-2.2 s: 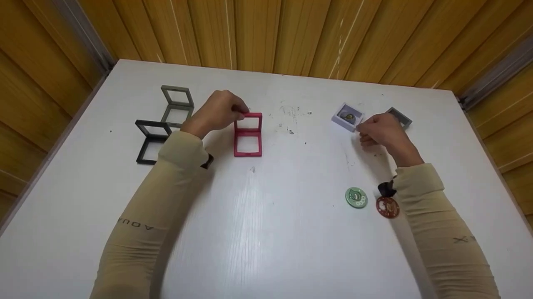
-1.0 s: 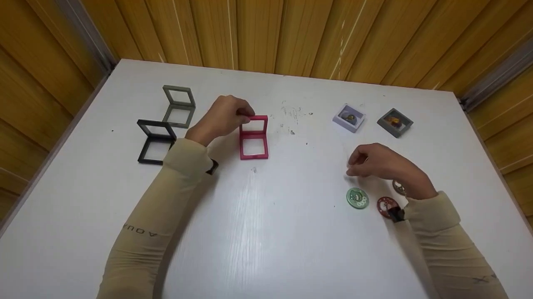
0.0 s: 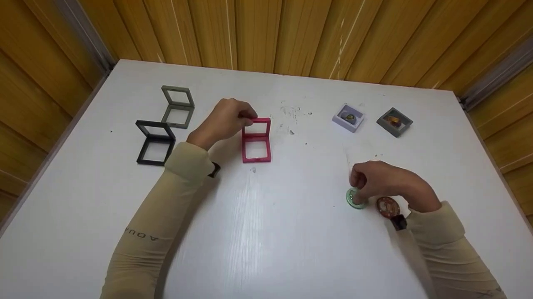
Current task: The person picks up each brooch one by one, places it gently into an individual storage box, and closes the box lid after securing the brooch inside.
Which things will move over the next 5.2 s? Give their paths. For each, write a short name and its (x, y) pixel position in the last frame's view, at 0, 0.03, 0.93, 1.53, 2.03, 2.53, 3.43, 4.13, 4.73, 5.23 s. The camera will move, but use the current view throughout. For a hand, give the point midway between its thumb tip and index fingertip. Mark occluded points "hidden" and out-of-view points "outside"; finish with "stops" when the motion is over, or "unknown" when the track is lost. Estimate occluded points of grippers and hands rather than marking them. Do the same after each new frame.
pink hinged display box: (257, 140) (257, 140) (258, 141) (258, 142) (260, 143) (263, 144) (271, 147) (279, 150) (285, 152) (288, 154)
round green brooch: (356, 199) (356, 199) (357, 196) (357, 194) (348, 181) (337, 164) (316, 155) (306, 152) (298, 152) (297, 153)
left hand: (259, 123) (259, 123) (260, 124) (260, 124) (262, 124) (266, 126) (275, 128) (284, 132) (290, 134) (294, 135)
right hand: (359, 197) (359, 197) (359, 194) (362, 192) (356, 177) (346, 161) (327, 154) (317, 150) (310, 149) (308, 150)

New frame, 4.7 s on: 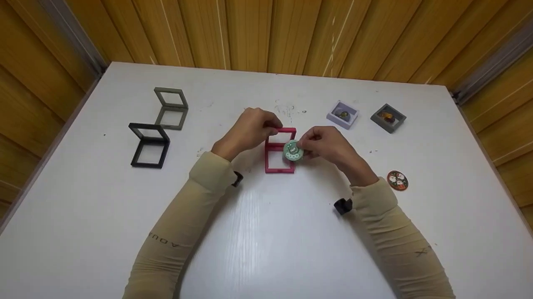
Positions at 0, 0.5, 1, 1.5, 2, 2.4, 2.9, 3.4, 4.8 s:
round green brooch: (293, 150) (291, 152) (290, 155) (288, 158) stops
left hand: (284, 133) (288, 134) (291, 134) (292, 135) (292, 136) stops
right hand: (304, 148) (302, 148) (301, 151) (300, 154) (300, 155) (300, 156) (301, 157) (301, 157) (307, 160)

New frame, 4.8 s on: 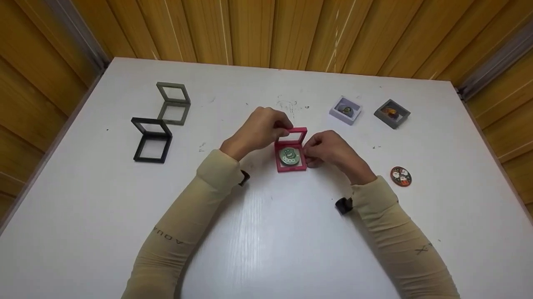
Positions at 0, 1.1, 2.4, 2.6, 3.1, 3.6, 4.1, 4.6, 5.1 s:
left hand: (296, 134) (295, 148) (291, 162) (290, 163) (292, 148) (279, 151) (282, 152) stops

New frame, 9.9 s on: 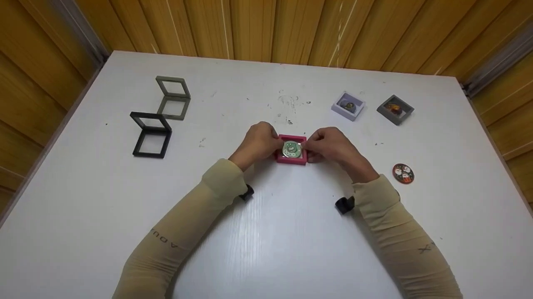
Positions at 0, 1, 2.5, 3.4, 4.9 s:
pink hinged display box: (291, 149) (292, 149) (293, 145) (299, 131) (303, 113)
round green brooch: (291, 149) (292, 149) (293, 145) (299, 130) (303, 113)
left hand: (283, 149) (285, 147) (235, 101) (189, 99) (149, 120)
right hand: (309, 150) (310, 149) (310, 143) (318, 129) (323, 114)

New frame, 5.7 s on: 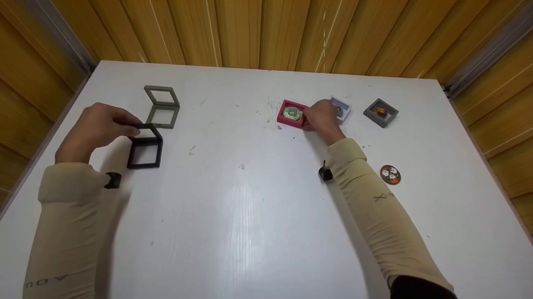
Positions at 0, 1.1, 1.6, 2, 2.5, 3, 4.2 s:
black hinged display box: (145, 145) (152, 146) (160, 146) (165, 146) (172, 146) (175, 146) (193, 144)
left hand: (143, 132) (150, 133) (155, 132) (161, 132) (168, 132) (172, 132) (190, 130)
right hand: (313, 114) (313, 110) (314, 115) (319, 119) (330, 120) (343, 122) (375, 137)

